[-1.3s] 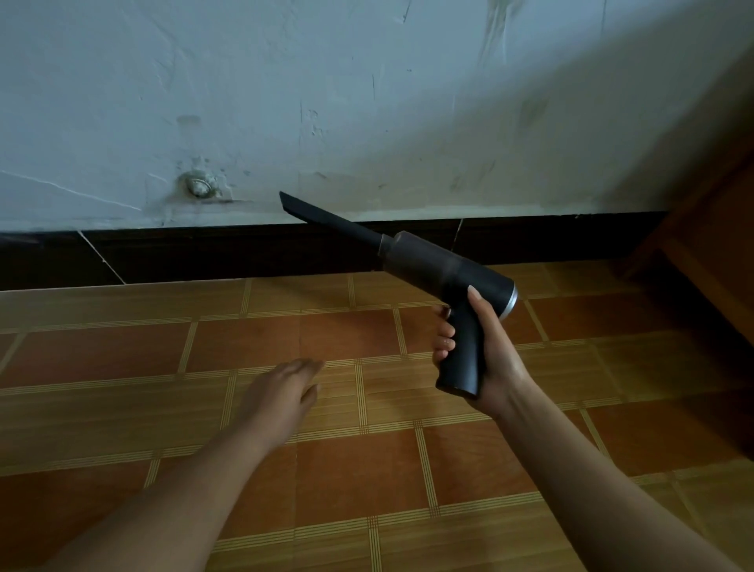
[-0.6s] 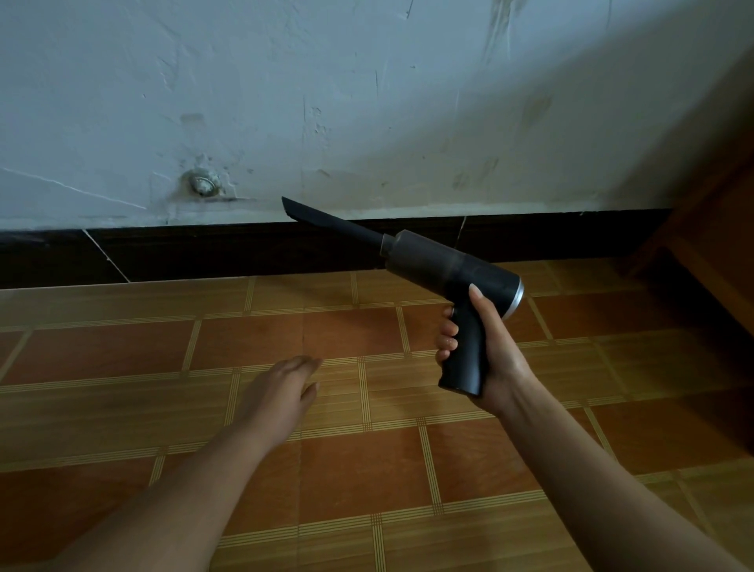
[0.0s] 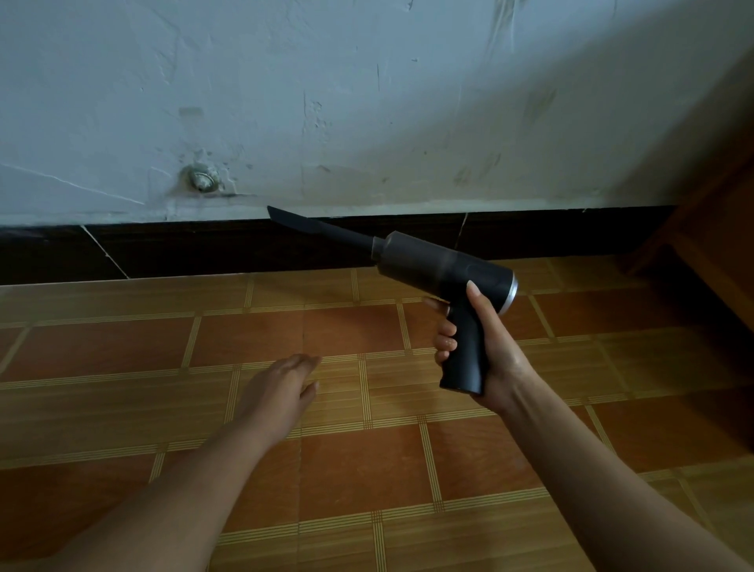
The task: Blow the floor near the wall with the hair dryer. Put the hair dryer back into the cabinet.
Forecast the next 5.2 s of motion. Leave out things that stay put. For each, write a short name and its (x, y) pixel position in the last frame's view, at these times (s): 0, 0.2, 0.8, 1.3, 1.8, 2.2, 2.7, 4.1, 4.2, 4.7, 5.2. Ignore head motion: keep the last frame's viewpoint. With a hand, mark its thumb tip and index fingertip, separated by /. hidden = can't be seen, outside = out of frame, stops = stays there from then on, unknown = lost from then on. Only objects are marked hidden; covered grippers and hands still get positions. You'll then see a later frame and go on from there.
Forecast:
black handheld dryer with narrow nozzle: (435, 268) (428, 270) (463, 152) hidden hidden hidden hidden hidden hidden hidden hidden
left hand: (320, 373)/(324, 344) (325, 382)/(324, 344) (271, 366)/(279, 307) unknown
right hand: (463, 282)/(422, 303) (460, 281)/(420, 305) (530, 146)/(478, 224) unknown

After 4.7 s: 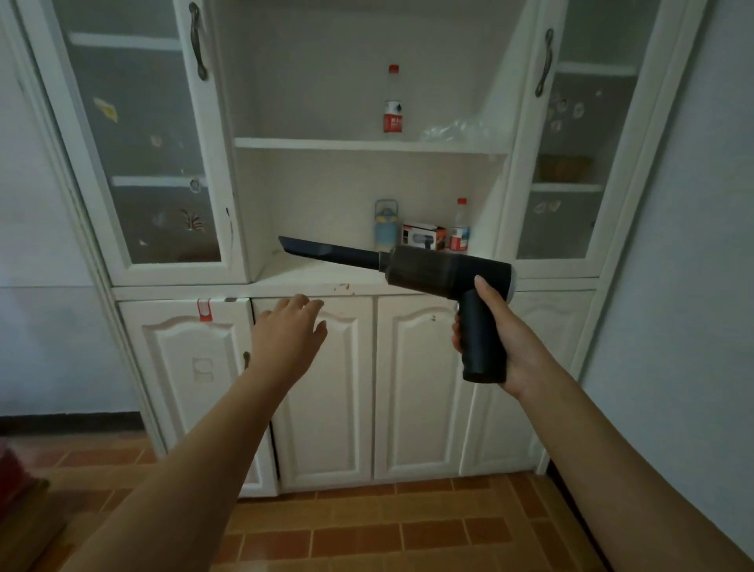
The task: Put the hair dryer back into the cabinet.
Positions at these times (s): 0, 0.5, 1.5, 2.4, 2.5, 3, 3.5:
black handheld dryer with narrow nozzle: (438, 272) (415, 224) (406, 164) (400, 112) (396, 116) (390, 129) (392, 132)
left hand: (323, 319)/(319, 295) (337, 264)/(332, 246) (352, 201)/(347, 186) (362, 133)/(359, 116) (361, 129)/(357, 114) (352, 133)/(349, 131) (354, 133)/(351, 135)
right hand: (469, 284)/(452, 306) (434, 229)/(425, 246) (420, 168)/(415, 181) (411, 107)/(416, 118) (407, 111)/(413, 120) (400, 120)/(407, 128) (402, 125)/(409, 130)

